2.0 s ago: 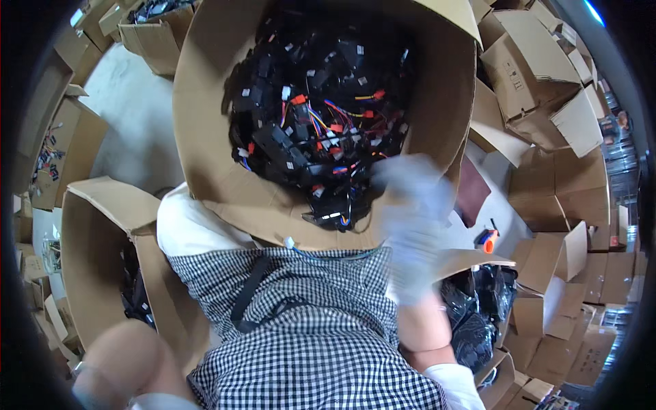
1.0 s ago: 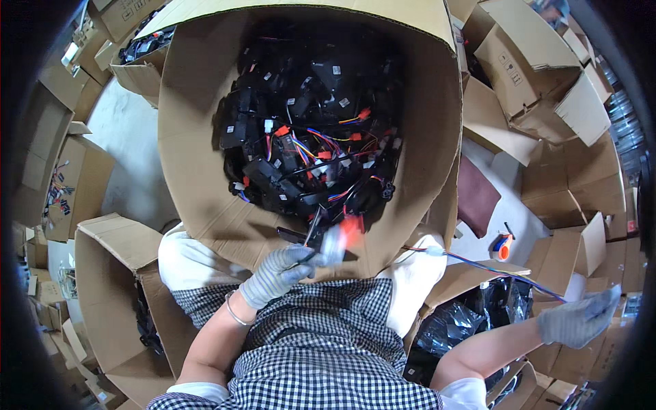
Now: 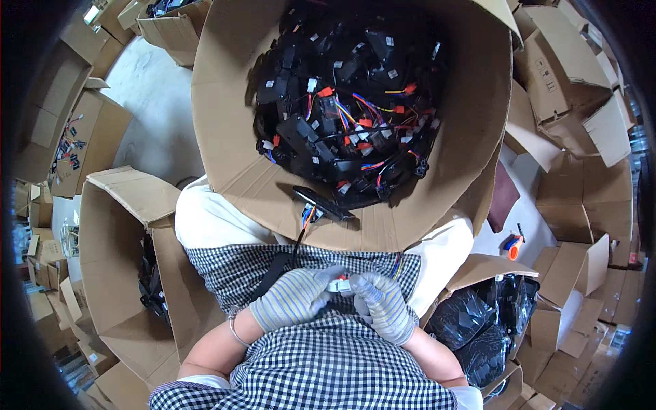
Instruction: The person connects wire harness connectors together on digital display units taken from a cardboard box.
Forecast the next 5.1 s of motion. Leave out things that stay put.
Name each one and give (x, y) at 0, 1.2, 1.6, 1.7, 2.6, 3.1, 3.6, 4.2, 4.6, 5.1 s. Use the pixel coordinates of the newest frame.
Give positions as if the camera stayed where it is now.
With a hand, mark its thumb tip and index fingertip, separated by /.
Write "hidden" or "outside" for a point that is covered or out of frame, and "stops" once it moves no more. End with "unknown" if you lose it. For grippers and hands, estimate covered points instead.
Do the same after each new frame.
test cable with white plug and colored wires: (348, 286) (284, 285) (388, 150) (409, 140) (325, 260) (329, 245) (326, 251) (324, 256) (320, 258) (409, 158)
black digital display unit with wire harness: (323, 204) (321, 200) (318, 194) (327, 193) (330, 187) (316, 183) (317, 184) (322, 183) (325, 181) (326, 179)
black digital display unit with wire harness: (361, 195) (361, 195) (361, 195) (361, 195) (371, 219) (355, 217) stops
left hand: (329, 293)/(339, 263) (280, 300)/(280, 277) (274, 282)/(275, 270) (281, 279)/(280, 265) (320, 245)/(320, 222) (326, 278)/(328, 258) (325, 256)/(316, 226) (318, 264)/(316, 240) (319, 267)/(313, 248) (311, 270)/(309, 257)
right hand: (359, 275)/(348, 292) (285, 293)/(284, 294) (383, 166)/(382, 174) (398, 147)/(397, 155) (318, 278)/(314, 272) (335, 255)/(336, 252) (333, 258)/(322, 276) (327, 254)/(317, 270) (321, 257)/(316, 271) (408, 158)/(398, 164)

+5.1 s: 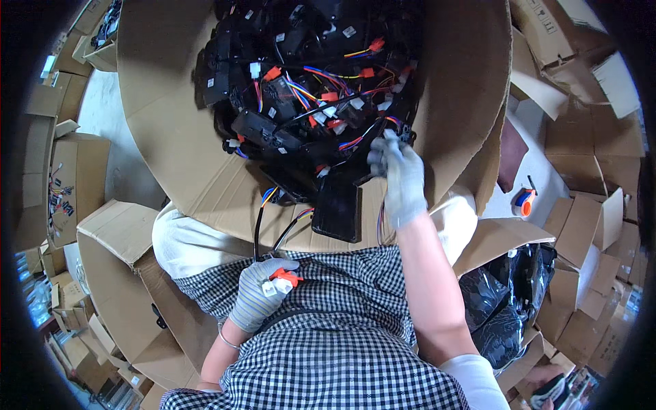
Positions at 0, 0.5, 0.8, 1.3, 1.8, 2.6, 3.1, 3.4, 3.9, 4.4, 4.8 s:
test cable with white plug and colored wires: (390, 135) (322, 206) (316, 220) (303, 254) (313, 286) (311, 321) (301, 302) (289, 293) (340, 305) (295, 261) (299, 271)
black digital display unit with wire harness: (289, 182) (280, 181) (260, 186) (270, 189) (269, 193) (268, 198) (262, 201) (251, 194) (263, 191) stops
black digital display unit with wire harness: (337, 210) (321, 214) (321, 216) (321, 219) (320, 222) (321, 233) (309, 233) (295, 230) (304, 230) stops
black digital display unit with wire harness: hidden (352, 159) (330, 190) (318, 187) (301, 189) (296, 187) (263, 178) (254, 179) (268, 181) stops
left hand: (295, 281)/(292, 266) (287, 235)/(285, 212) (287, 229)/(278, 192) (294, 275)/(293, 264) (304, 292)/(308, 283) (295, 333)/(299, 313) (292, 315)/(289, 297) (285, 305)/(279, 269) (258, 266)/(261, 233) (265, 269)/(267, 244) (289, 298)/(290, 266)
right hand: (390, 132)/(379, 141) (331, 222)/(321, 212) (316, 239)/(316, 230) (310, 262)/(310, 251) (325, 287)/(319, 275) (325, 195)/(328, 178) (326, 206)/(329, 176) (302, 270)/(293, 253) (359, 304)/(343, 300) (304, 257)/(302, 276) (308, 264)/(303, 274)

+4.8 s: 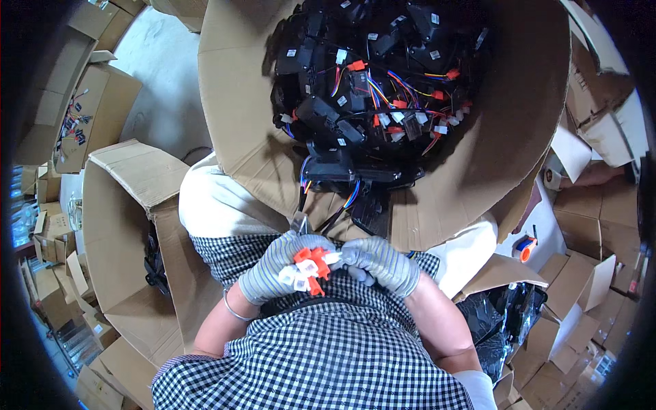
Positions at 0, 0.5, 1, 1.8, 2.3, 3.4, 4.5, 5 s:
test cable with white plug and colored wires: (334, 257) (351, 293) (335, 277) (428, 102) (359, 147) (315, 256) (416, 86) (483, 89)
black digital display unit with wire harness: (371, 213) (374, 215) (373, 215) (375, 214) (369, 219) (370, 217) (380, 216) (390, 213)
black digital display unit with wire harness: (332, 162) (294, 161) (281, 156) (285, 155) (280, 155) (277, 156) (283, 158) (288, 149)
left hand: (324, 281)/(330, 249) (327, 303)/(348, 281) (325, 295)/(334, 265) (316, 263)/(320, 247) (290, 240)/(291, 212) (273, 260)/(300, 232) (296, 265)/(303, 256) (276, 222)/(289, 219)
right hand: (347, 252)/(336, 261) (266, 242)/(262, 201) (343, 275)/(338, 260) (424, 99)/(417, 101) (355, 160)/(350, 157) (328, 253)/(322, 275) (421, 86)/(404, 83) (469, 96)/(459, 92)

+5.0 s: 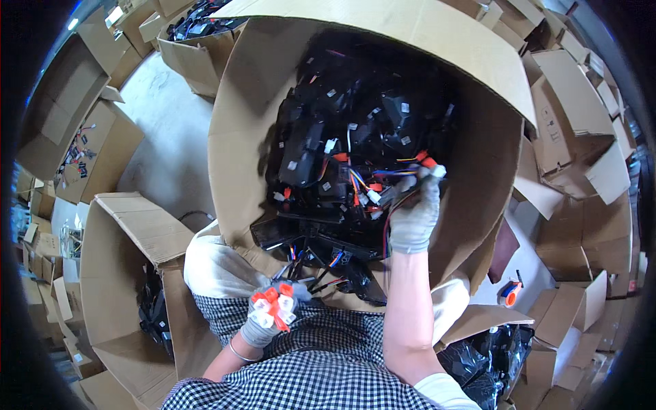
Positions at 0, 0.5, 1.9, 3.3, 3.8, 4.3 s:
test cable with white plug and colored wires: (438, 172) (329, 276) (294, 308) hidden (333, 331) (312, 323)
black digital display unit with wire harness: (318, 244) (321, 247) (307, 248) (285, 262) (298, 270) (303, 257)
black digital display unit with wire harness: (365, 283) hidden (352, 285) (346, 285) (360, 289) (361, 284)
black digital display unit with wire harness: (279, 232) hidden (274, 236) (258, 248) (267, 251) (270, 243)
left hand: (269, 291)/(280, 290) (303, 289)/(311, 264) (291, 327)/(294, 310) (273, 333)/(305, 311) (273, 317)/(288, 313) (288, 317)/(291, 308)
right hand: (426, 180)/(418, 178) (323, 285)/(322, 274) (302, 303)/(301, 319) (298, 349)/(289, 333) (334, 342)/(328, 338) (326, 325)/(328, 316)

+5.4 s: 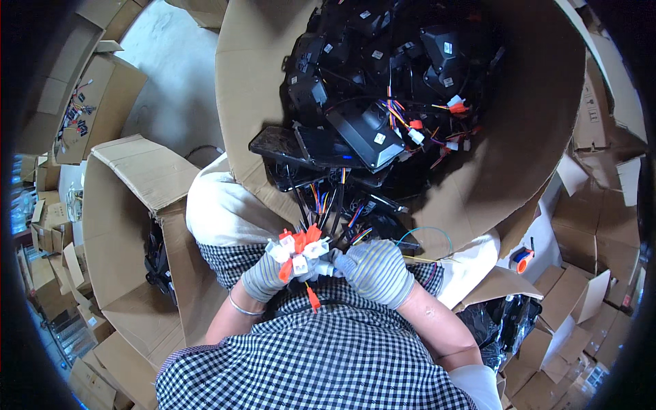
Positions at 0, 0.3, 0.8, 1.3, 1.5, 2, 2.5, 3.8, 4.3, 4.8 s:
test cable with white plug and colored wires: (334, 266) (326, 284) (418, 308) (424, 258) (432, 187) (416, 99) (392, 272) (334, 281) (406, 141) (386, 227)
black digital display unit with wire harness: (328, 184) (327, 184) (250, 319) (82, 258) (136, 247) (154, 264) stops
black digital display unit with wire harness: (390, 228) (374, 230) (346, 335) hidden hidden hidden hidden hidden hidden hidden
left hand: (315, 262)/(322, 250) (294, 282)/(304, 273) (68, 289)/(75, 267) unknown
right hand: (341, 265)/(344, 260) (336, 288)/(335, 279) (404, 308)/(407, 292) (425, 264)/(416, 251) (429, 195)/(412, 192) (411, 105)/(399, 106) (320, 259)/(310, 245) (348, 282)/(339, 294) (408, 149)/(407, 146) (381, 235)/(381, 218)

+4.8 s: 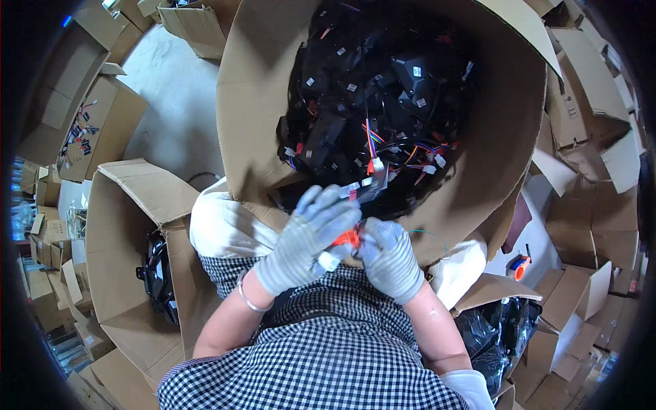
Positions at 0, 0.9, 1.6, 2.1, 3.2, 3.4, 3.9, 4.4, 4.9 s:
test cable with white plug and colored wires: (367, 236) (328, 270) (322, 277) (315, 286) (365, 162) (361, 178) (359, 274) (341, 283) (325, 288)
black digital display unit with wire harness: (295, 195) (284, 174) (290, 177) (289, 179) (302, 182) (301, 172) (309, 156) (304, 170) (307, 186)
black digital display unit with wire harness: (355, 192) (354, 195) (356, 192) (354, 193) (353, 202) (347, 198) (362, 194) (360, 197) (368, 200)
left hand: (346, 251)/(352, 215) (302, 279)/(302, 267) (297, 291)/(300, 277) (311, 305)/(312, 283) (309, 287)/(311, 285) (311, 292)/(314, 281) (342, 280)/(352, 251) (319, 273)/(321, 265) (316, 289)/(319, 292)
right hand: (363, 243)/(361, 227) (345, 267)/(330, 287) (338, 273)/(328, 293) (324, 282)/(322, 298) (369, 165)/(373, 170) (360, 186)/(366, 190) (360, 286)/(355, 275) (346, 280)/(349, 276) (333, 294)/(335, 294)

